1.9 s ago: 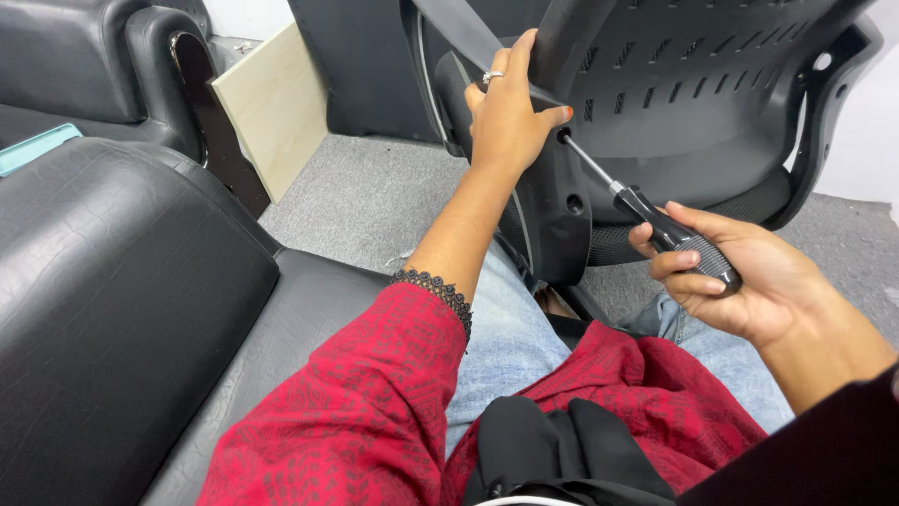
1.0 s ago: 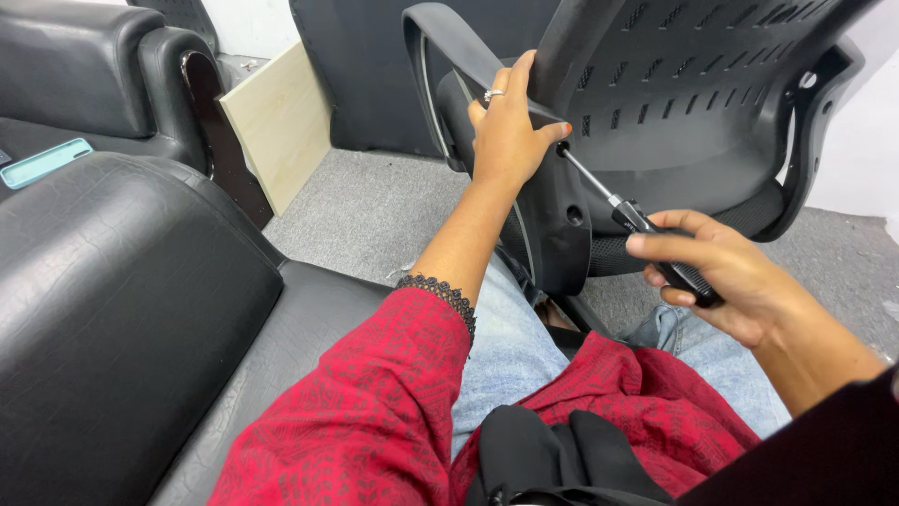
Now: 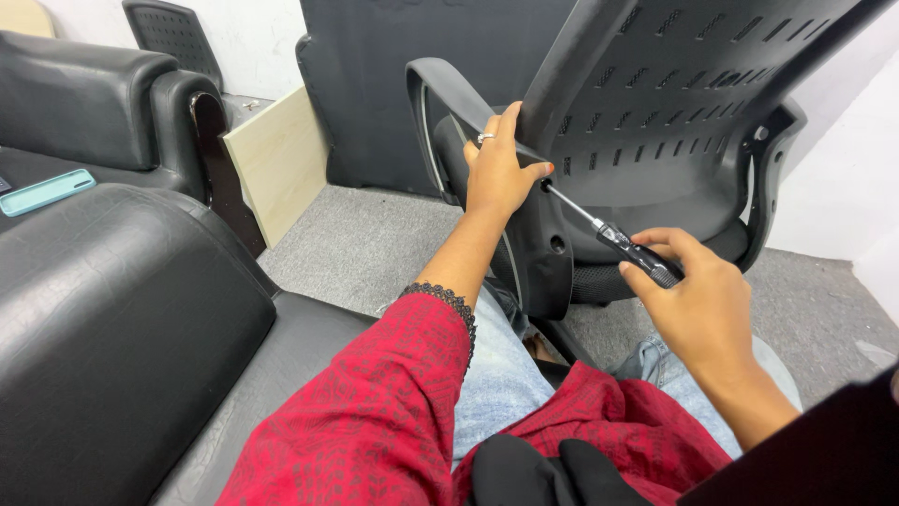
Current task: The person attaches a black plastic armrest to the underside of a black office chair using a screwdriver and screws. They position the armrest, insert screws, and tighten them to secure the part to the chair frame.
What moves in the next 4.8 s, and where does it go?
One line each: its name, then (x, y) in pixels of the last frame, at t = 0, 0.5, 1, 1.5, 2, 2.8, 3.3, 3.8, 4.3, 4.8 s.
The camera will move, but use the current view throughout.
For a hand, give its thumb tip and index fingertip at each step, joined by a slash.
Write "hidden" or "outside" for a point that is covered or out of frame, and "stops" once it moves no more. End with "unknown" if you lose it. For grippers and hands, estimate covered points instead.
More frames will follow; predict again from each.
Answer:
black-handled Phillips screwdriver: (620, 242) (610, 259) (611, 261) (618, 256) stops
right hand: (627, 270)/(640, 242) (626, 264)/(620, 256) (632, 253)/(611, 250) (621, 285)/(632, 255) (628, 274)/(631, 263) (615, 286)/(635, 256) (638, 262)/(630, 266) (633, 267)/(638, 260) (620, 291)/(639, 265) (639, 257)/(624, 264)

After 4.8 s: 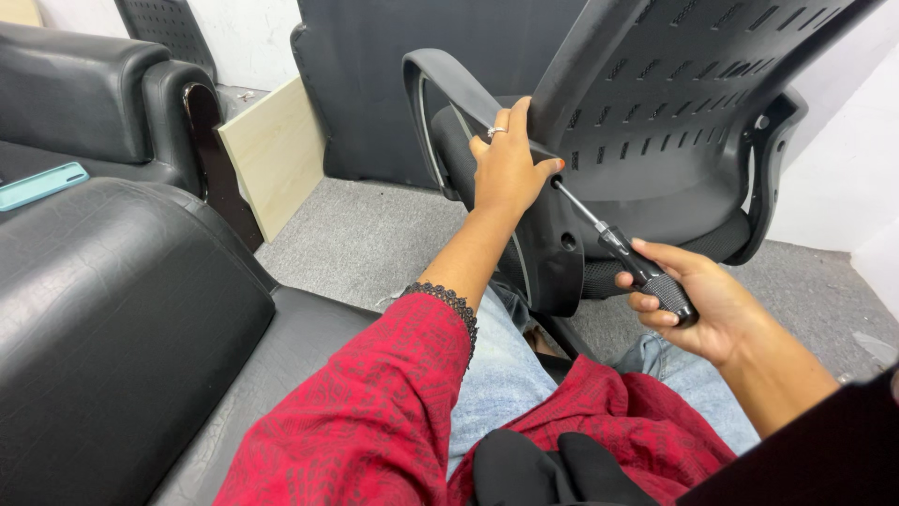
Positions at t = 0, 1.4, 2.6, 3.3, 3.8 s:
right hand: (640, 247)/(626, 254) (642, 244)/(626, 254) (619, 262)/(629, 234) (624, 270)/(632, 251) (643, 250)/(622, 265)

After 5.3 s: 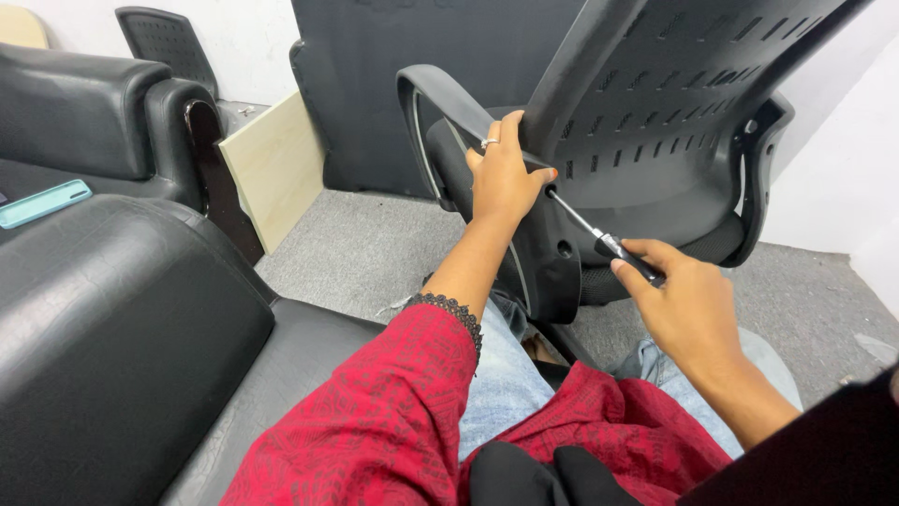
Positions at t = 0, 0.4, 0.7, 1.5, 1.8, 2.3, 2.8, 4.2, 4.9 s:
black-handled Phillips screwdriver: (620, 252) (619, 254) (615, 258) (615, 256) (613, 258) (623, 246) (602, 263) (630, 244) (616, 258)
right hand: (612, 271)/(616, 256) (642, 248)/(605, 257) (613, 277)/(623, 258) (640, 248)/(626, 263) (638, 250)/(624, 268) (628, 268)/(640, 249) (613, 267)/(591, 267) (645, 283)/(649, 241) (612, 289)/(613, 244)

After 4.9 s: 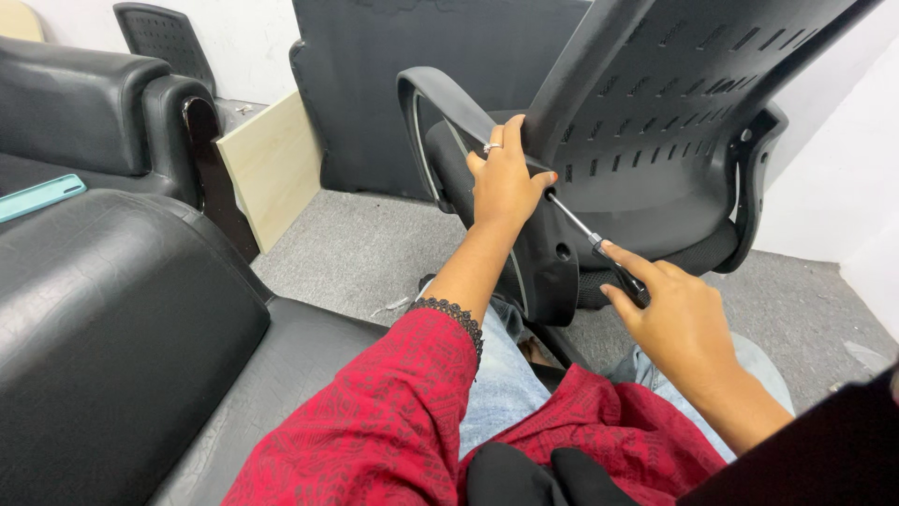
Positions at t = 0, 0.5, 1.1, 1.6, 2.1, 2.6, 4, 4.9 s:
left hand: (552, 183)/(521, 118) (548, 184)/(517, 119) (546, 186)/(516, 120) (547, 186)/(516, 120) (546, 184)/(514, 121) (545, 183)/(514, 120) (543, 148)/(514, 119) (534, 209)/(514, 118)
right hand: (608, 291)/(610, 246) (617, 270)/(604, 252) (615, 272)/(614, 271) (616, 263)/(620, 234) (606, 268)/(610, 243) (626, 258)/(606, 250) (596, 307)/(602, 267) (617, 270)/(624, 242)

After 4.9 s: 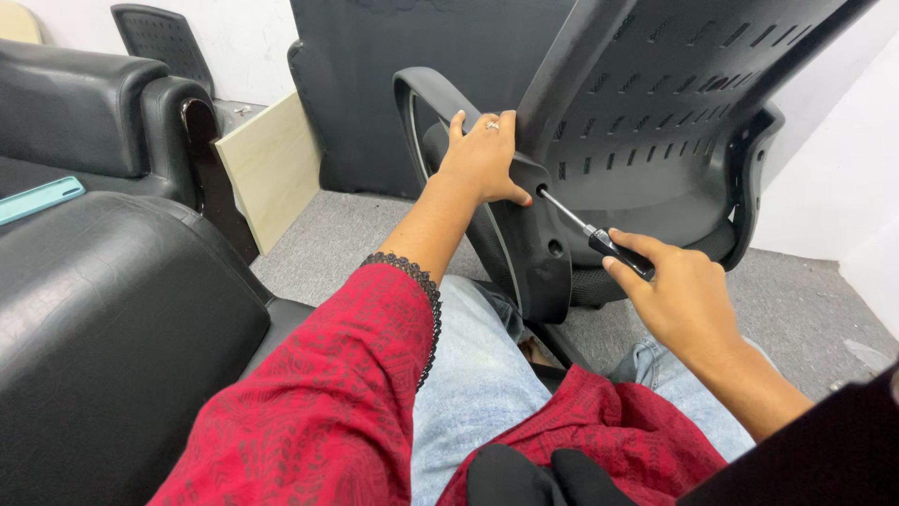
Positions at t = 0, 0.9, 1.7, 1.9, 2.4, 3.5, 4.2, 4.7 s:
right hand: (610, 265)/(617, 237) (624, 251)/(594, 264) (614, 253)/(594, 266) (622, 246)/(596, 264) (620, 276)/(618, 236) (626, 246)/(601, 242) (631, 250)/(623, 268) (621, 262)/(624, 231)

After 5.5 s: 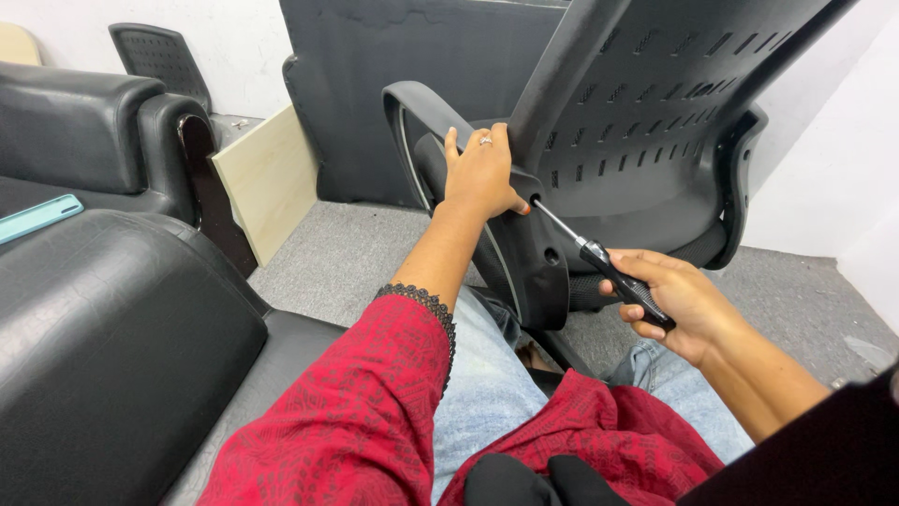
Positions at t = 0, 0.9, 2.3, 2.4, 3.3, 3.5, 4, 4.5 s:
black-handled Phillips screwdriver: (601, 263) (613, 280) outside outside outside outside (859, 453) (759, 358)
small metal screw: hidden hidden outside outside hidden hidden hidden (724, 359)
left hand: (527, 214)/(502, 133) (526, 210)/(502, 124) (822, 469)/(861, 467) (828, 501)/outside outside outside (819, 457)/(821, 455) (712, 355)/(709, 344)
right hand: (625, 258)/(605, 259) (640, 286)/(626, 295) outside outside outside outside (828, 467)/(822, 460) (743, 376)/(732, 372)

